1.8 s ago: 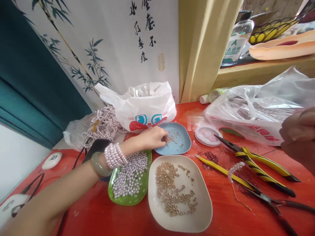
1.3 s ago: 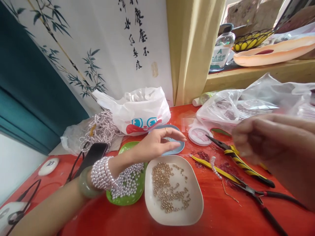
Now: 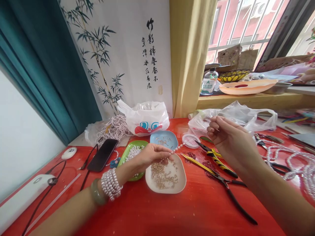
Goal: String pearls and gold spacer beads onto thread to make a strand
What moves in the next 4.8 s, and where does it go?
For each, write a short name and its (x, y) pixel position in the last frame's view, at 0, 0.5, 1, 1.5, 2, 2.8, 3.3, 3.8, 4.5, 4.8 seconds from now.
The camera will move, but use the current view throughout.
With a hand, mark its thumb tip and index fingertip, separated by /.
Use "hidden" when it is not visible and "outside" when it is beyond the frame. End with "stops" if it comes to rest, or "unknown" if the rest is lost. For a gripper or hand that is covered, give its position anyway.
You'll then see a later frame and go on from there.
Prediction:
short pearl strand on thread: (176, 149) (185, 155) (183, 156) (173, 143) (159, 138) (164, 146) (167, 156) (175, 160) (186, 166) (187, 163)
left hand: (171, 155)/(173, 154) (171, 164)/(171, 164) (183, 136)/(185, 134) (172, 131)/(174, 132) (154, 120)/(156, 122) (168, 134)/(172, 134) (174, 143)/(180, 143) (144, 146)/(147, 145) (155, 155)/(157, 157) (163, 157)/(166, 159)
right hand: (216, 117)/(219, 121) (237, 112)/(238, 113) (199, 109)/(196, 113) (180, 127)/(172, 133) (167, 144)/(158, 147) (176, 124)/(169, 123) (186, 110)/(181, 109) unknown

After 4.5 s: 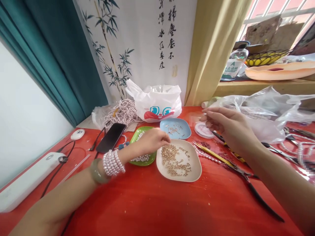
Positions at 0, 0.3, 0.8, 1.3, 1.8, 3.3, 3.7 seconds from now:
short pearl strand on thread: (207, 156) (211, 153) (216, 151) (217, 149) (215, 151) (226, 156) (226, 157)
left hand: (168, 143)/(170, 144) (176, 145)/(179, 148) (186, 149)/(186, 153) (183, 149)/(184, 151) (183, 148)/(184, 152) (182, 138)/(181, 138) (183, 140)/(180, 138)
right hand: (207, 113)/(203, 113) (204, 117)/(201, 120) (207, 120)/(205, 122) (204, 124)/(201, 126) (197, 129)/(194, 130) (189, 145)/(190, 149) (189, 146)/(190, 151)

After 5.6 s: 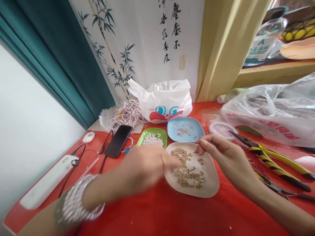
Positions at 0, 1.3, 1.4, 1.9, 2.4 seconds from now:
short pearl strand on thread: hidden (247, 171) (248, 170) (247, 171) (240, 165)
left hand: (159, 166)/(164, 159) (188, 139)/(187, 136) (187, 138)/(186, 136) (189, 143)/(188, 140) (190, 143)/(191, 143)
right hand: (201, 141)/(202, 152) (197, 149)/(198, 159) (198, 149)/(199, 159) (199, 154)/(201, 162) (198, 154)/(196, 160)

